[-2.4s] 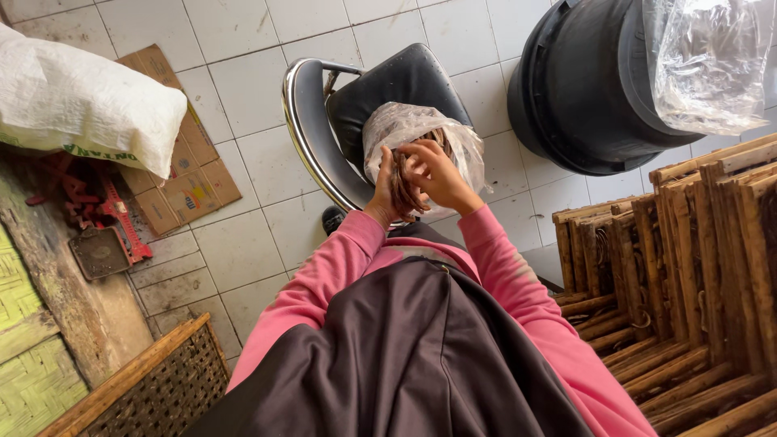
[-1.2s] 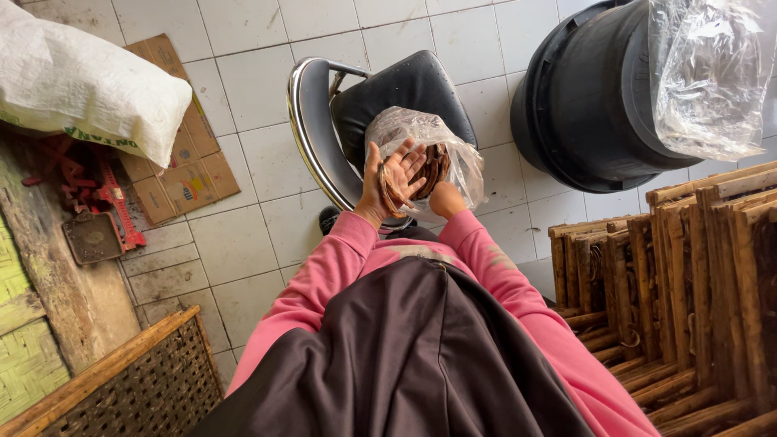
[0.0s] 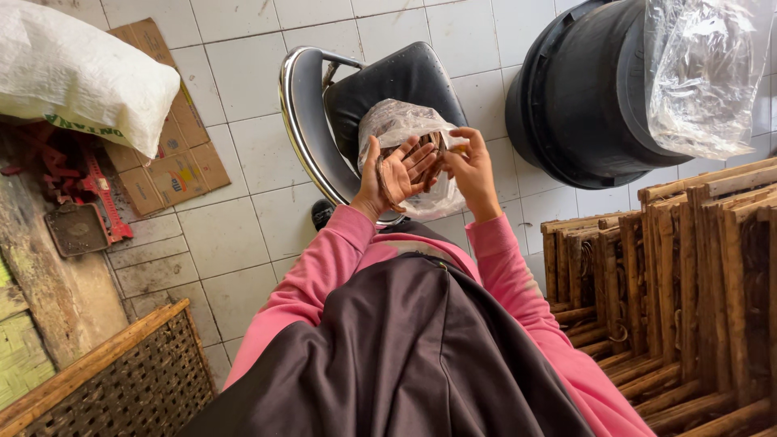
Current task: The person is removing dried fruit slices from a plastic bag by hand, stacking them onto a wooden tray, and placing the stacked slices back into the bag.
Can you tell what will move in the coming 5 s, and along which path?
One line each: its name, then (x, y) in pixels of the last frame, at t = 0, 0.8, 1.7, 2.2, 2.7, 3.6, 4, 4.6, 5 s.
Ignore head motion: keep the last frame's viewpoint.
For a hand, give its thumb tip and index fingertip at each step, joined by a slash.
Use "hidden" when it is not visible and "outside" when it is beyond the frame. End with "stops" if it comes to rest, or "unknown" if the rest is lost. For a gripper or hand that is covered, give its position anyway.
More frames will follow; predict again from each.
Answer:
clear plastic bag of dried fruit slices: (413, 148) (413, 148) (413, 148) (413, 148) (413, 148) (430, 161) (429, 153) (420, 135) (427, 122)
small handful of dried fruit slices: (390, 182) (384, 185) (385, 186) (389, 186) (422, 160) hidden hidden hidden hidden
left hand: (367, 135)/(415, 137) (367, 138)/(408, 139) (366, 138)/(407, 138) (367, 140)/(420, 145) (383, 143)/(410, 153) (415, 182)/(413, 171) (440, 153)/(418, 128) (438, 141)/(421, 128) (434, 139)/(421, 122)
right hand: (446, 155)/(448, 144) (438, 161)/(441, 154) (430, 178)/(447, 157) (414, 170)/(410, 149) (432, 178)/(440, 173) (459, 172)/(470, 165) (466, 154)/(484, 141) (478, 128)/(475, 123) (481, 118)/(481, 118)

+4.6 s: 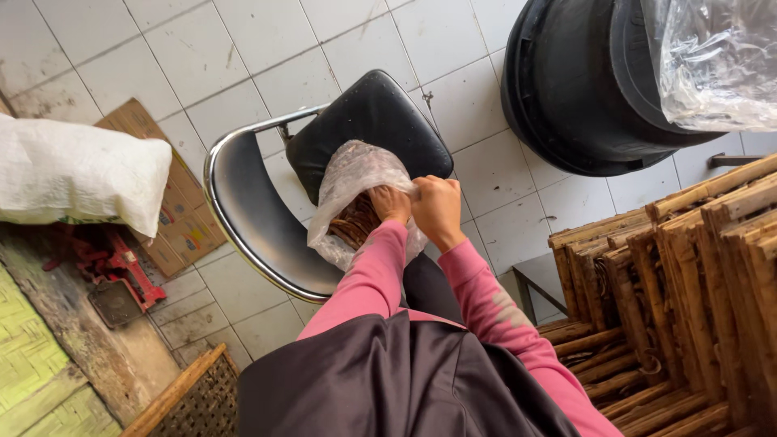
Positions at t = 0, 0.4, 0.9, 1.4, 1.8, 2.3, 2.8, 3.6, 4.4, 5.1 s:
clear plastic bag of dried fruit slices: (361, 204) (368, 186) (368, 199) (361, 202) (349, 141) (349, 141) hidden hidden hidden hidden
left hand: (403, 181)/(383, 171) (403, 176)/(385, 161) (404, 175)/(387, 157) (379, 179)/(349, 161) (386, 146)/(380, 131) (657, 272)/(729, 252) outside outside outside outside
right hand: (416, 192)/(413, 186) (417, 180)/(416, 181) (417, 188)/(423, 176) (421, 228)/(435, 196) (473, 175)/(500, 141) outside outside outside outside outside

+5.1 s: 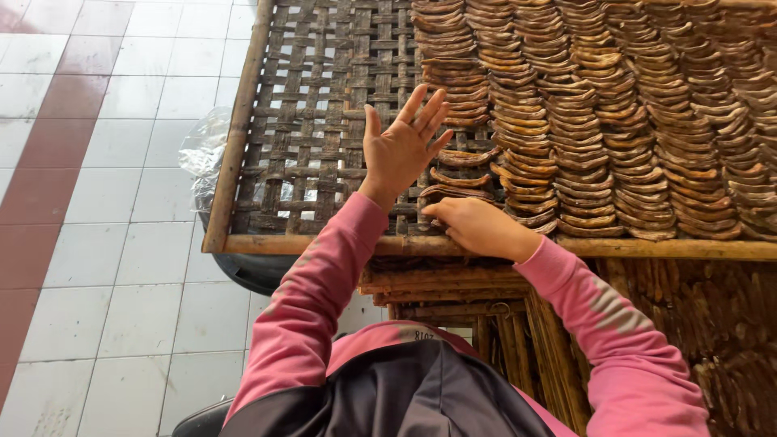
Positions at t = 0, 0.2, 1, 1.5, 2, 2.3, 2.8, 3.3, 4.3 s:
left hand: (368, 102)/(426, 84) (378, 112)/(434, 94) (376, 119)/(433, 104) (358, 123)/(415, 98) (360, 125)/(417, 102) (355, 125)/(411, 99) (367, 123)/(424, 103) (363, 125)/(420, 102) (353, 127)/(409, 100)
right hand: (449, 230)/(431, 213) (449, 232)/(437, 220) (382, 160)/(374, 136) (460, 222)/(465, 213) (379, 153)/(391, 140) (443, 164)/(442, 158) (463, 156)/(462, 151) (392, 149)/(388, 136) (414, 162)/(410, 153)

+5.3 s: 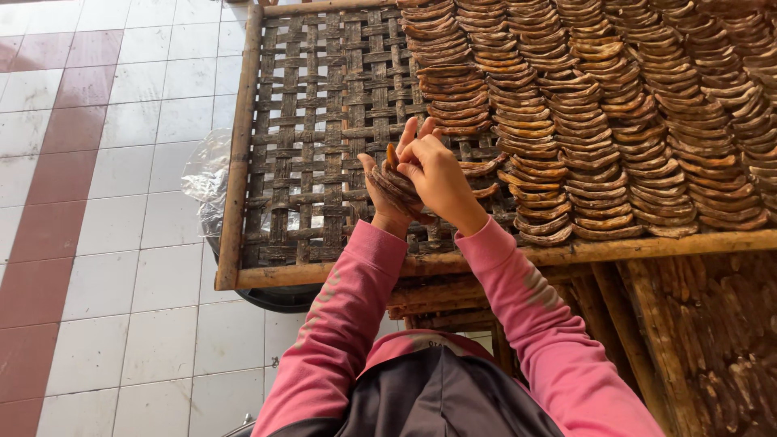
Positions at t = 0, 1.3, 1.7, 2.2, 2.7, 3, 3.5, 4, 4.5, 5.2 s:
stack of dried fruit slices: (397, 189) (400, 184) (398, 183) (396, 176) (398, 177) (400, 177) (399, 179) (395, 173) (401, 176) (396, 170)
left hand: (355, 149)/(416, 117) (347, 151)/(404, 117) (351, 151)/(412, 119) (341, 153)/(393, 114) (342, 152)/(395, 116) (346, 154)/(400, 117) (349, 149)/(408, 117) (339, 154)/(391, 114) (349, 151)/(405, 119) (342, 156)/(387, 119)
right hand: (399, 165)/(404, 158) (459, 162)/(467, 153) (413, 168)/(413, 159) (460, 174)/(460, 160) (462, 158)/(463, 155) (476, 131)/(476, 127) (411, 161)/(411, 156) (453, 173)/(460, 164) (417, 145)/(415, 137) (449, 133)/(454, 124)

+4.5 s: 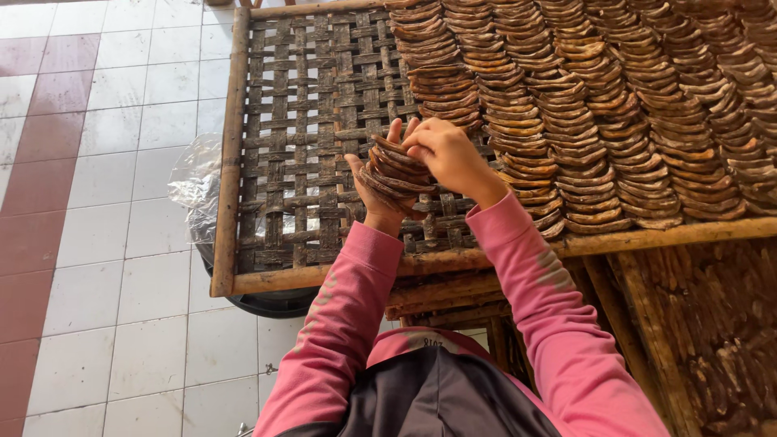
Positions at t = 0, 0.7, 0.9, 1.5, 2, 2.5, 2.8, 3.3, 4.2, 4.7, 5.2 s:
stack of dried fruit slices: (396, 176) (390, 170) (397, 172) (398, 166) (400, 168) (399, 163) (405, 165) (301, 344) outside outside outside
curved dried fruit slice: hidden hidden hidden hidden hidden (438, 115) (435, 114) (408, 96) outside outside hidden
left hand: (343, 153)/(398, 120) (335, 158)/(380, 120) (342, 152)/(394, 120) (343, 154)/(392, 120) (346, 154)/(395, 124) (344, 155)/(393, 122) (346, 156)/(398, 122) (227, 376)/(263, 310) outside outside outside
right hand: (412, 145)/(410, 137) (441, 132)/(446, 123) (420, 123)/(423, 113) (448, 133)/(450, 123) (435, 118)/(437, 114) (450, 117)/(443, 106) (446, 125)/(445, 114) (420, 120)/(417, 108) outside outside outside

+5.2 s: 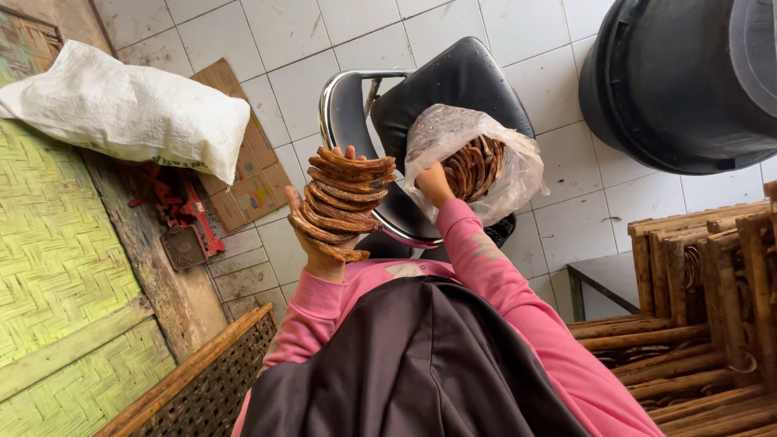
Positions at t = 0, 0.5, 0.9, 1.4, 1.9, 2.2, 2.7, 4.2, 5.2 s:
stack of dried fruit slices: (344, 200) (340, 207) (388, 184) (444, 171) (430, 140) (420, 135) (428, 154) (396, 168) (412, 171)
curved dried fruit slice: hidden hidden hidden (474, 154) (497, 174) (456, 157) hidden hidden hidden
left hand: (284, 184)/(329, 147) (283, 189)/(330, 157) (338, 156)/(394, 137) (408, 125)/(462, 140) (391, 98)/(458, 108) (380, 95)/(447, 92) (391, 111)/(457, 112) (358, 128)/(418, 125) (380, 129)/(440, 135)
right hand: (415, 164)/(411, 155) (425, 165)/(427, 155) (420, 156)/(423, 157) (476, 151)/(482, 139) (513, 156)/(518, 149) (457, 163)/(461, 153) (425, 166)/(431, 152) (452, 162)/(455, 154) (472, 148)/(476, 140)

